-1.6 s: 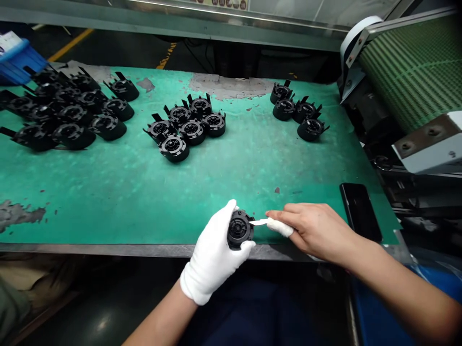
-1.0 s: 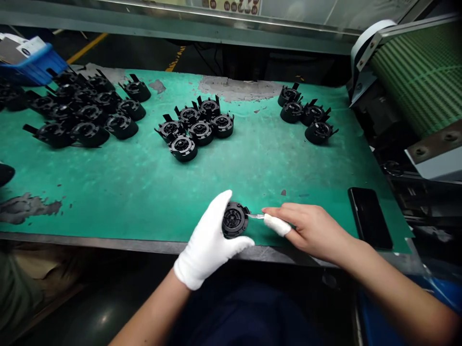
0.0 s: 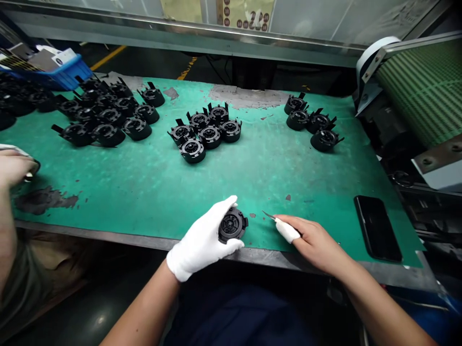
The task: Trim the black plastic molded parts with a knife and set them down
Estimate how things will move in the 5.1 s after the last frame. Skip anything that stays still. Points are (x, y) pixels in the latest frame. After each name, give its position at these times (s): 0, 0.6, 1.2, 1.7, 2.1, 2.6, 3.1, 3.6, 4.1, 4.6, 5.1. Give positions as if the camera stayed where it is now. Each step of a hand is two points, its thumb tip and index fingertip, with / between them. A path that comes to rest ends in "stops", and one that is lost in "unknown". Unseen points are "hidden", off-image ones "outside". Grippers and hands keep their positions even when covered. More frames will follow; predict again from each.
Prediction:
black round plastic molded part: (232, 226) (228, 224) (229, 225) (228, 225) (230, 224) (229, 225) (230, 224) (230, 225) (222, 225) (228, 224) (228, 226)
small trimming knife: (276, 219) (248, 228) (249, 229) (248, 227) (249, 227) (249, 227) (250, 227) (251, 227) (256, 222) (249, 226) (249, 224)
left hand: (239, 241)/(236, 198) (246, 241)/(228, 201) (245, 239)/(229, 201) (245, 238)/(229, 202) (245, 237)/(229, 202) (248, 243)/(230, 202) (248, 242)/(229, 203) (248, 242)/(229, 203) (236, 253)/(232, 197) (245, 236)/(223, 201) (243, 238)/(226, 201)
right hand: (291, 232)/(274, 219) (269, 241)/(249, 223) (269, 240)/(251, 221) (267, 237)/(252, 220) (267, 241)/(254, 222) (264, 234)/(252, 223) (267, 239)/(255, 222) (268, 240)/(255, 223) (269, 232)/(255, 223) (262, 230)/(250, 221) (262, 232)/(250, 223)

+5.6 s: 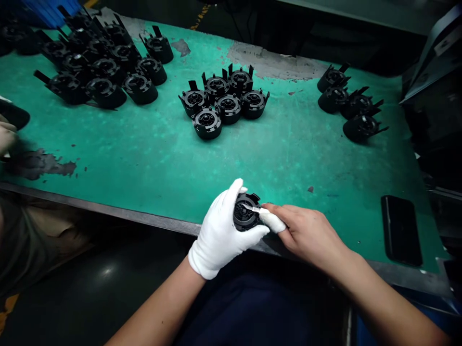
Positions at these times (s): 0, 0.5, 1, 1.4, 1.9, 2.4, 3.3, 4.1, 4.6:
small trimming knife: (259, 210) (260, 208) (262, 219) (265, 216) (275, 209) (266, 202) (269, 219) (276, 197) (278, 219)
left hand: (267, 228)/(241, 180) (268, 231)/(239, 181) (268, 233)/(241, 182) (270, 237)/(242, 183) (269, 236)/(243, 185) (268, 235)/(244, 185) (268, 233)/(246, 186) (263, 251)/(234, 207) (270, 234)/(251, 188)
right hand: (276, 221)/(263, 210) (284, 220)/(269, 206) (278, 237)/(268, 236) (277, 231)/(268, 230) (290, 222)/(274, 216) (291, 209)/(276, 206) (289, 235)/(269, 220) (285, 216)/(274, 206) (299, 231)/(280, 215)

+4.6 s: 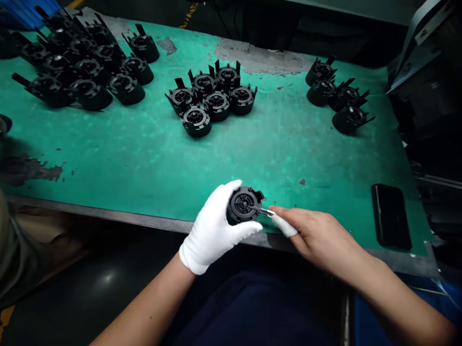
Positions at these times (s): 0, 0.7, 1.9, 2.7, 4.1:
left hand: (261, 227)/(241, 184) (266, 229)/(242, 187) (261, 235)/(230, 185) (265, 225)/(248, 188) (265, 222)/(247, 193)
right hand: (290, 223)/(271, 209) (287, 233)/(268, 217) (288, 217)/(272, 206) (286, 232)/(269, 218) (281, 217)/(268, 202)

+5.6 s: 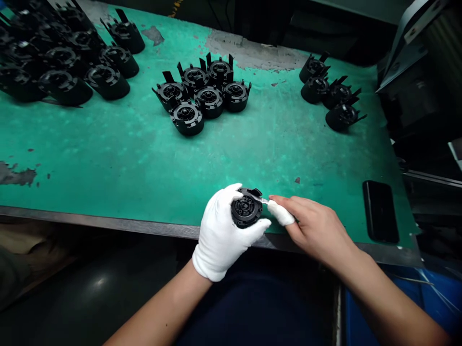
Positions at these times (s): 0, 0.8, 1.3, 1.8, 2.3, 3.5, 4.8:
black round plastic molded part: (246, 209) (246, 207) (240, 206) (240, 201) (241, 204) (245, 210) (230, 195)
small trimming knife: (265, 202) (270, 214) (269, 213) (262, 209) (263, 205) (262, 222) (280, 210)
left hand: (264, 221)/(244, 197) (267, 221)/(243, 200) (249, 227)/(251, 188) (242, 221)/(257, 184) (250, 223)/(253, 185) (264, 224)/(249, 191) (246, 209)/(226, 166)
right hand: (283, 215)/(271, 203) (285, 226)/(274, 215) (284, 219)/(272, 211) (282, 213)/(263, 204) (280, 212)/(267, 203) (282, 238)/(261, 228) (299, 219)/(278, 211)

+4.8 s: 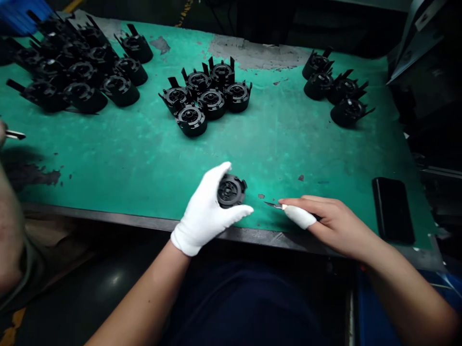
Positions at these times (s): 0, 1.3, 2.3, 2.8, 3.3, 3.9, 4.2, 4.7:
black round plastic molded part: (231, 191) (257, 205) (257, 207) (260, 208) (255, 206) (247, 205) (245, 205) (244, 210)
small trimming knife: (282, 207) (271, 205) (274, 219) (273, 215) (280, 218) (259, 246) (258, 290) (303, 265)
left hand: (247, 205)/(227, 164) (266, 211)/(252, 180) (266, 221)/(261, 180) (269, 225)/(269, 183) (267, 219)/(259, 184) (262, 214)/(239, 183) (267, 220)/(232, 183) (259, 220)/(237, 188)
right hand: (301, 215)/(279, 207) (287, 215)/(275, 202) (293, 233)/(272, 220) (295, 231)/(273, 219) (293, 232)/(280, 233) (256, 270)/(249, 272) (247, 258)/(242, 268) (314, 252)/(294, 270)

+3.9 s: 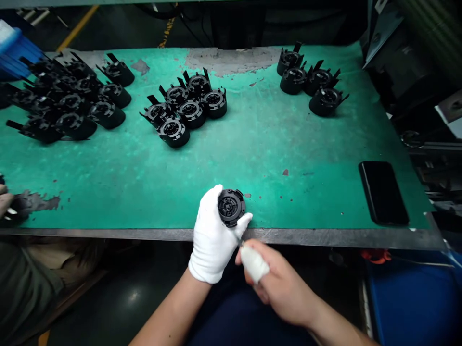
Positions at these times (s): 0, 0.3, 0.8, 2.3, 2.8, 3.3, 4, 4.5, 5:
black round plastic molded part: (231, 208) (229, 207) (227, 212) (208, 198) (214, 242) (227, 240) (229, 238) (227, 241) (246, 261)
small trimming knife: (243, 246) (243, 289) (275, 259) (238, 193) (252, 244) (251, 250) (245, 245) (257, 259) (251, 256)
left hand: (248, 214)/(221, 187) (252, 219)/(213, 188) (243, 221)/(218, 192) (225, 208)/(200, 176) (190, 222)/(206, 200) (231, 237)/(228, 225) (232, 241)/(227, 228) (228, 239)/(227, 228) outside/(201, 236)
right hand: (238, 270)/(234, 272) (231, 259)/(229, 269) (282, 246)/(268, 265) (255, 197)/(238, 191) (225, 259)/(227, 216) (260, 253)/(244, 260) (249, 246)/(247, 267) (238, 261)/(239, 243) (243, 263)/(230, 247)

